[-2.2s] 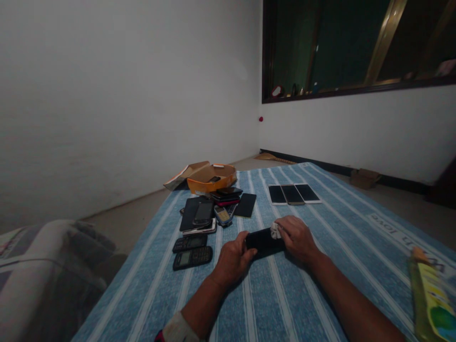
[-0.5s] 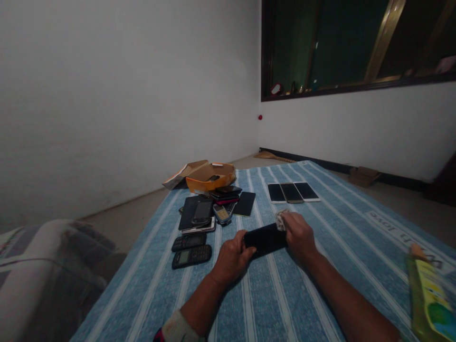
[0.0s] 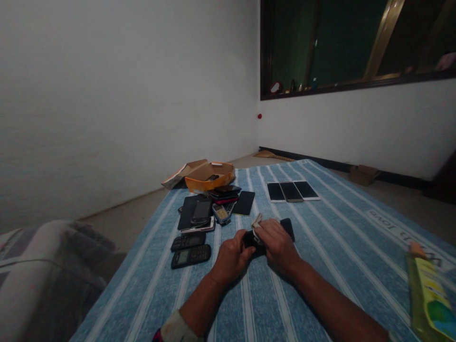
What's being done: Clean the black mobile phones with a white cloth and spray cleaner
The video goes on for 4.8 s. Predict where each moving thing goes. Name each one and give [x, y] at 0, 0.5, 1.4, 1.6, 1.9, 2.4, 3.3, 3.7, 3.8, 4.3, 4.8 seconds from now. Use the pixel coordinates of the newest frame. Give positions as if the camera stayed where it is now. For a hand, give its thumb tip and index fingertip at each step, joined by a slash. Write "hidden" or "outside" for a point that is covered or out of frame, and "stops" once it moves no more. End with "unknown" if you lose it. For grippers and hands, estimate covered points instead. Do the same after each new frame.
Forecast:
white cloth: [256, 228] [250, 228] [278, 222] [277, 222] [277, 223] [272, 226] [272, 223] [254, 224] [250, 226] [251, 228] [260, 244]
black smartphone: [269, 236] [274, 234] [266, 239] [266, 240] [267, 241] [266, 244] [266, 243] [262, 244] stops
left hand: [251, 250]/[250, 238] [253, 248]/[253, 240] [253, 251]/[251, 242] [253, 251]/[251, 243] [252, 251]/[249, 239] [260, 261]/[261, 233] [260, 262]/[258, 236] [260, 259]/[259, 237] [261, 258]/[258, 235] [252, 244]/[256, 236] [256, 239]/[255, 237]
right hand: [260, 236]/[253, 235] [253, 241]/[246, 239] [284, 221]/[274, 215] [283, 221]/[275, 214] [284, 222]/[276, 215] [278, 226]/[270, 220] [285, 225]/[275, 220] [272, 233]/[261, 234] [265, 238]/[257, 242] [260, 244]/[249, 246] [261, 239]/[254, 227]

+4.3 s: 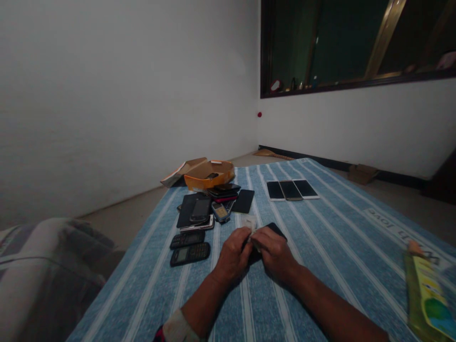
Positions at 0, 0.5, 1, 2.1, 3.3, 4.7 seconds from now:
white cloth: [250, 226] [258, 242] [263, 240] [260, 238] [260, 226] [260, 230]
left hand: [250, 242]/[255, 235] [255, 237]/[254, 235] [259, 242]/[251, 225] [251, 238]/[250, 230] [248, 235]/[248, 229] [239, 228]/[237, 222]
right hand: [259, 242]/[248, 244] [260, 237]/[253, 225] [263, 231]/[261, 231] [266, 225]/[263, 226] [278, 215]/[274, 218] [280, 211]/[279, 201]

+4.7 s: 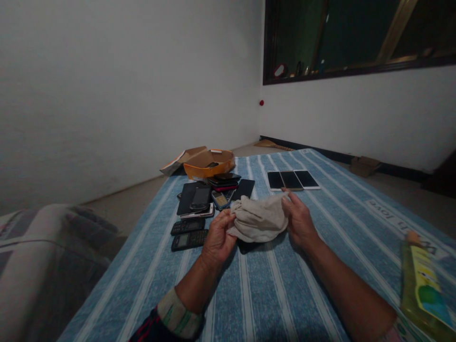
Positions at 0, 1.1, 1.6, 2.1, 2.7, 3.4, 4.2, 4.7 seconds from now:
white cloth: [259, 219] [258, 221] [260, 224] [264, 233] [263, 240] [254, 237] [258, 236] [253, 242]
left hand: [238, 216]/[236, 211] [234, 213]/[233, 210] [235, 214]/[232, 212] [246, 220]/[251, 211] [260, 230]/[260, 229] [252, 214]/[254, 216] [244, 213]/[247, 210] [243, 217]/[243, 214]
right hand: [280, 200]/[278, 190] [270, 214]/[266, 212] [279, 209]/[275, 206] [279, 212]/[275, 212] [267, 215]/[264, 212] [259, 227]/[258, 228] [271, 213]/[268, 209] [263, 217]/[262, 214]

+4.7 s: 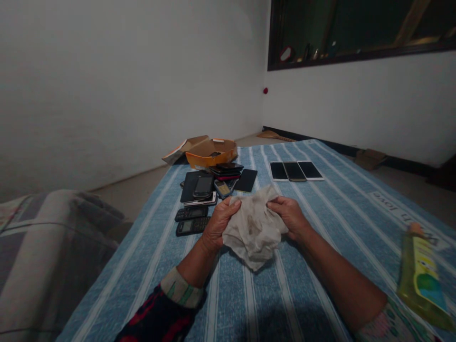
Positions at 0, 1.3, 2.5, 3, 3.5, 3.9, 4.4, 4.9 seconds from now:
white cloth: [254, 229] [260, 223] [248, 221] [252, 216] [239, 221] [250, 206] [251, 201] [252, 214]
left hand: [245, 204]/[245, 202] [248, 209]/[247, 199] [238, 202]/[237, 195] [230, 200]/[225, 194] unknown
right hand: [265, 205]/[264, 202] [275, 195]/[275, 198] [261, 208]/[258, 201] [282, 196]/[283, 187] [249, 226]/[245, 222] [242, 232]/[232, 224] [254, 222]/[244, 211] [257, 217]/[255, 196]

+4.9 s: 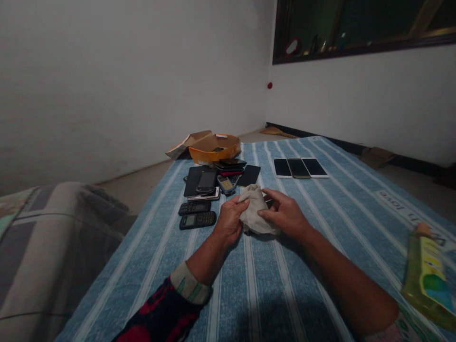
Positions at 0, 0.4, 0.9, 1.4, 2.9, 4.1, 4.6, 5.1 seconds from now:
white cloth: [255, 210] [260, 219] [261, 219] [253, 208] [251, 203] [256, 205] [254, 204] [258, 213]
left hand: [255, 201]/[255, 196] [261, 204]/[264, 204] [262, 208]/[260, 197] [252, 199]/[251, 196] [253, 200]/[251, 196] [254, 204]/[255, 204] [249, 205]/[252, 203] [254, 213]/[255, 213]
right hand: [260, 213]/[259, 191] [258, 219]/[254, 212] [264, 216]/[262, 216] [258, 216]/[260, 192] [255, 211]/[255, 205] [266, 211]/[265, 214] [258, 212]/[258, 206] [260, 209]/[260, 214]

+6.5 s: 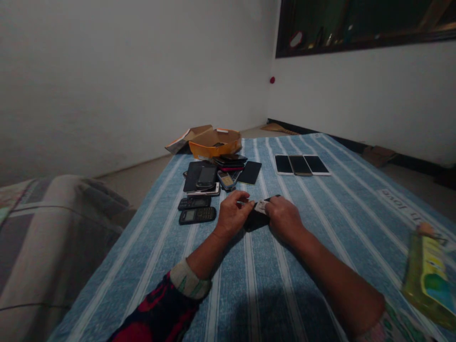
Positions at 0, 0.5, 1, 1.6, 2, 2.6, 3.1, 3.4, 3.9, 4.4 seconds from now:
white cloth: [261, 206] [260, 209] [257, 209] [266, 203] [268, 200] [255, 209] [259, 220] [277, 211] [280, 210] [286, 206]
black smartphone: [260, 217] [260, 212] [257, 211] [259, 209] [260, 210] [263, 210] [264, 208] [261, 210] [260, 203] [260, 203]
left hand: [253, 203]/[251, 199] [253, 217]/[252, 209] [257, 231]/[253, 206] [254, 233]/[251, 204] [253, 233]/[248, 202] [253, 231]/[248, 200] [252, 229]/[248, 201] [256, 230]/[252, 200] [284, 220]/[281, 208] [288, 208]/[286, 206]
right hand: [273, 209]/[268, 213] [271, 216]/[266, 217] [267, 214]/[262, 214] [271, 208]/[266, 208] [273, 205]/[268, 207] [264, 214]/[259, 213] [274, 226]/[263, 219] [278, 213]/[271, 211] [285, 213]/[279, 209] [338, 210]/[331, 203]

